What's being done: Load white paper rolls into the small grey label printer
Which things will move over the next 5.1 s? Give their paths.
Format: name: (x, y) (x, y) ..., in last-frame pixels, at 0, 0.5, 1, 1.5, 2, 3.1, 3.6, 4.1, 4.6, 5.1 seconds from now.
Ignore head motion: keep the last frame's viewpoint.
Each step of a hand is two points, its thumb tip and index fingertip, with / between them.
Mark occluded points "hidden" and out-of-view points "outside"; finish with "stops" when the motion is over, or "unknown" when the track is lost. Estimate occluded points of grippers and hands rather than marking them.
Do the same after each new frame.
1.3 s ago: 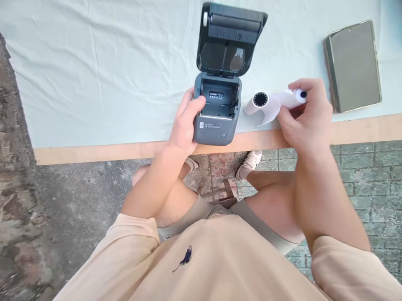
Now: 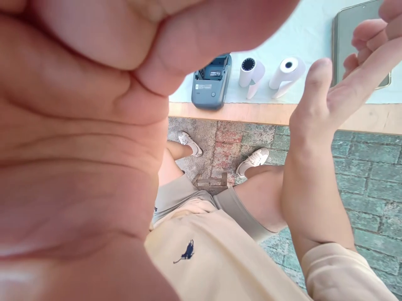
small grey label printer: (211, 82) (211, 82) (211, 82) (211, 82) (211, 82) (211, 82) (211, 84) (206, 80) (201, 76) (202, 81)
white paper roll with wide black core: (247, 72) (247, 72) (247, 72) (247, 72) outside (200, 54) (212, 46) (192, 38) (205, 65) (201, 73)

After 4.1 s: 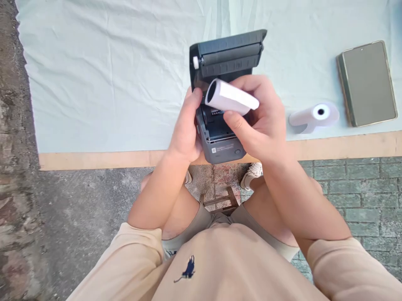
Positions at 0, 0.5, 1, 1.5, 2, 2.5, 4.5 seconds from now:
small grey label printer: (227, 123) (223, 121) (225, 125) (228, 124) (228, 124) (228, 124) (230, 115)
white paper roll with wide black core: (231, 97) (230, 112) (225, 120) (230, 129) (229, 115) (228, 107) (233, 144)
right hand: (227, 111)/(229, 97) (236, 115)/(229, 108) (233, 116)/(233, 129) (232, 138)/(235, 148) (234, 129)/(230, 129) (232, 119)/(228, 111) (228, 130)/(235, 74)

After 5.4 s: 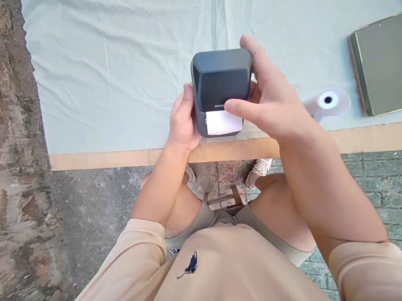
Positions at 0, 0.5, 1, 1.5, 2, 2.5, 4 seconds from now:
small grey label printer: (220, 94) (227, 97) (233, 104) (208, 85) (207, 83) (209, 82) (214, 85)
white paper roll with narrow core: (320, 105) (320, 105) (320, 105) (320, 105) (320, 105) (320, 105) (335, 49)
white paper roll with wide black core: (224, 122) (229, 96) (240, 107) (292, 31) (252, 75) (256, 78) (256, 78)
left hand: (180, 77)/(212, 83) (187, 81)/(212, 88) (220, 92)/(227, 92) (165, 74)/(201, 78) (162, 75)/(201, 79) (172, 70)/(203, 76) (175, 75)/(208, 78)
right hand: (226, 105)/(231, 40) (259, 54)/(293, 76) (248, 100)/(236, 96) (292, 41)/(298, 12) (253, 92)/(247, 53) (296, 111)/(331, 81) (304, 46)/(344, 30)

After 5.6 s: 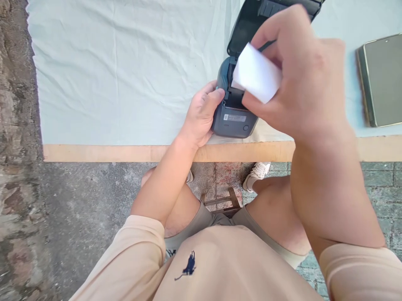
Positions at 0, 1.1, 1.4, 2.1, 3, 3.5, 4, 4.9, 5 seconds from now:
small grey label printer: (236, 100) (235, 95) (235, 96) (236, 100) (242, 96) stops
white paper roll with narrow core: (258, 74) (277, 47) (285, 36) (240, 90) (242, 100) (239, 117) (236, 124) (232, 121) (230, 120)
left hand: (224, 83)/(230, 93) (219, 81)/(228, 91) (219, 81)/(228, 92) (223, 84)/(230, 93) (236, 108)/(232, 84) (239, 109)/(230, 87) (234, 95)/(233, 84) (214, 84)/(232, 81) (213, 86)/(231, 81)

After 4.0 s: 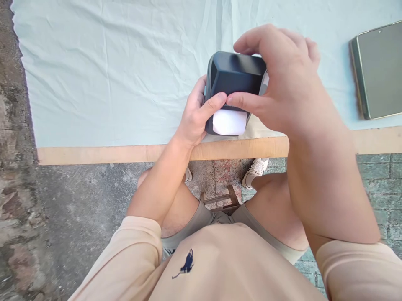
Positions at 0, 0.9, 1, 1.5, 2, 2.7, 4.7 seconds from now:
white paper roll with narrow core: (229, 121) (225, 118) (224, 118) (235, 96) (350, 0) (348, 54) (348, 54)
left hand: (225, 92)/(225, 80) (206, 82)/(223, 78) (205, 83)/(223, 77) (222, 83)/(227, 80) (213, 77)/(222, 81) (214, 77)/(223, 79) unknown
right hand: (230, 101)/(230, 62) (239, 112)/(229, 69) (238, 113)/(230, 70) (248, 87)/(238, 90) (361, 28)/outside (342, 65)/(384, 13) (261, 93)/(273, 71)

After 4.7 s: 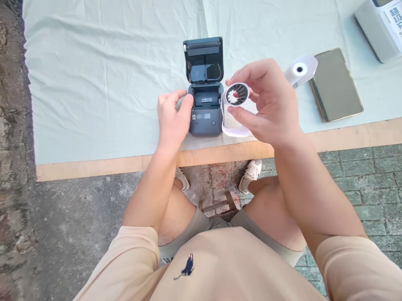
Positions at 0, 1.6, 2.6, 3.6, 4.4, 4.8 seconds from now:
small grey label printer: (205, 109) (205, 109) (205, 109) (205, 109) (199, 111) (190, 112)
white paper roll with wide black core: (238, 102) (214, 102) (210, 105) (225, 88) (221, 109) (209, 114)

